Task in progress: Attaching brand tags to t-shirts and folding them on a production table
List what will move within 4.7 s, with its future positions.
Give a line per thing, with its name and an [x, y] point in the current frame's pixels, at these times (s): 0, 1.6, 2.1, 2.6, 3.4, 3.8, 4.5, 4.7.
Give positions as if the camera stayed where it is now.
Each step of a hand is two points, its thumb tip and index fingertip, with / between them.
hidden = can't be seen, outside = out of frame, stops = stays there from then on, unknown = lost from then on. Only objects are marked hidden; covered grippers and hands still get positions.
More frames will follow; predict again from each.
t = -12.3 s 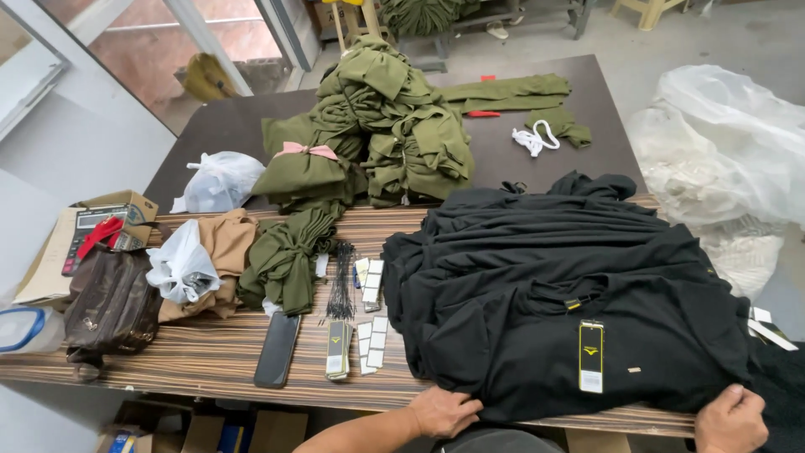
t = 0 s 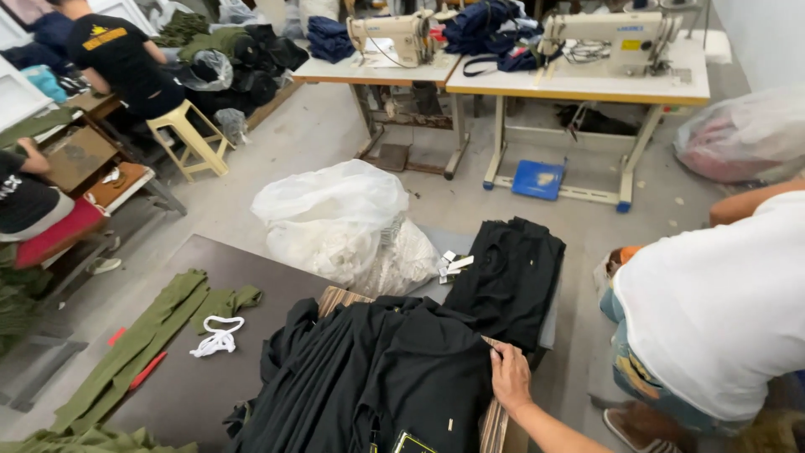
black t-shirt with hang tag: [428, 390] [489, 272] [475, 206] [496, 220] [500, 275] stops

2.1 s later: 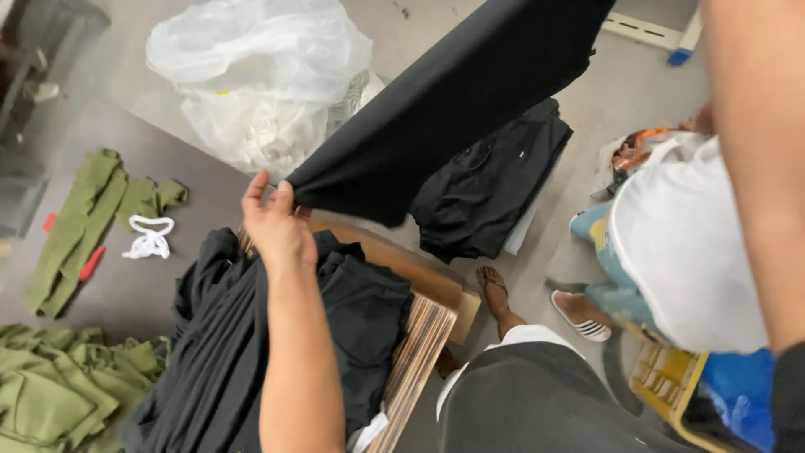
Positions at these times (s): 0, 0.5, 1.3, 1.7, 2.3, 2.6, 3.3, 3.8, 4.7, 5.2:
black t-shirt with hang tag: [447, 107] [480, 116] [467, 201] stops
bunch of black t-shirts: [252, 365] [252, 365] [252, 365] [252, 365] [252, 365] [252, 365] [328, 333] [350, 339] [349, 401] outside
left hand: [283, 185]/[261, 177] [424, 236]/[429, 228] [402, 412]/[407, 400] outside [274, 391]/[209, 373] [268, 339]/[211, 323] [274, 323]/[233, 315] [294, 340]/[256, 335] outside outside

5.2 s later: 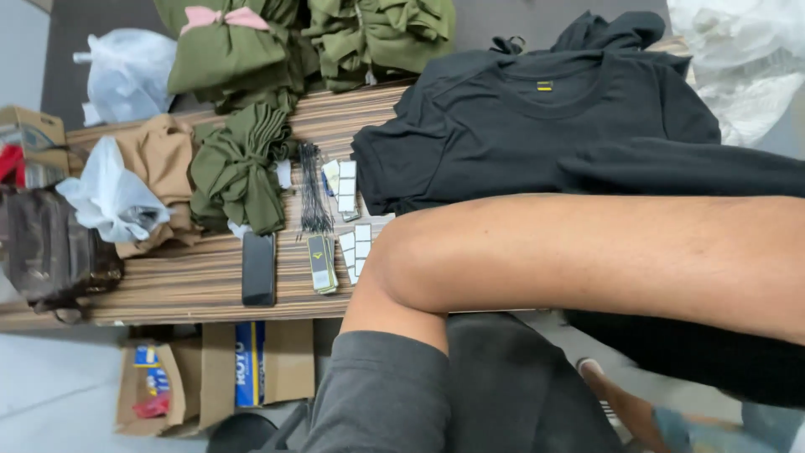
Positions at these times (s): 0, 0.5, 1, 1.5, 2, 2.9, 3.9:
bunch of black t-shirts: [679, 252] [524, 149] [529, 167] [524, 169] [488, 149] [491, 168] [491, 168]
stack of black and yellow brand tags: [322, 263] [322, 263] [322, 263] [322, 263] [322, 263] [322, 263] [296, 259]
left hand: outside [416, 196]/[394, 194] [380, 200]/[344, 219] [394, 218]/[335, 212] [483, 52]/[460, 48] [465, 86]/[458, 62] [301, 254]/[271, 243]

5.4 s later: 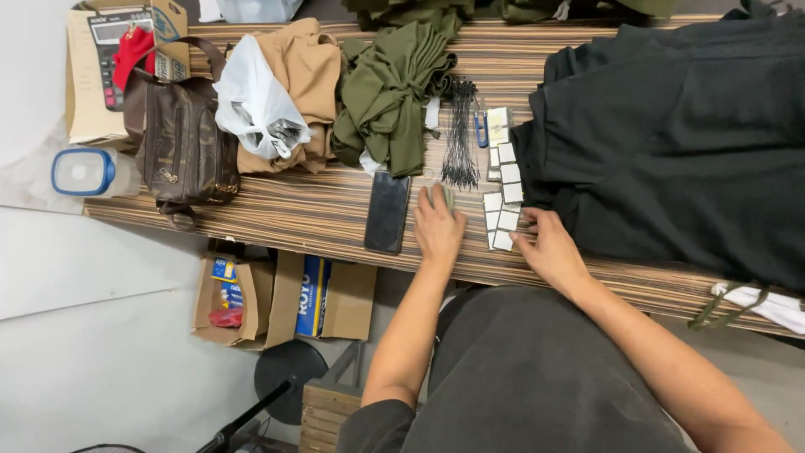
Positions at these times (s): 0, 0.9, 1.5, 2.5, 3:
stack of black and yellow brand tags: [443, 208] [436, 223] stops
black tag string fastener: hidden [472, 127] [451, 138] [437, 132] [440, 116]
left hand: [456, 215]/[436, 186] [490, 155]/[473, 150] [451, 157]/[440, 159] [420, 131]/[416, 134] [427, 115]/[425, 116]
right hand: [512, 235]/[527, 212] [499, 250]/[499, 215] [494, 243]/[514, 201] [510, 203]/[514, 199] [510, 209]/[512, 207]

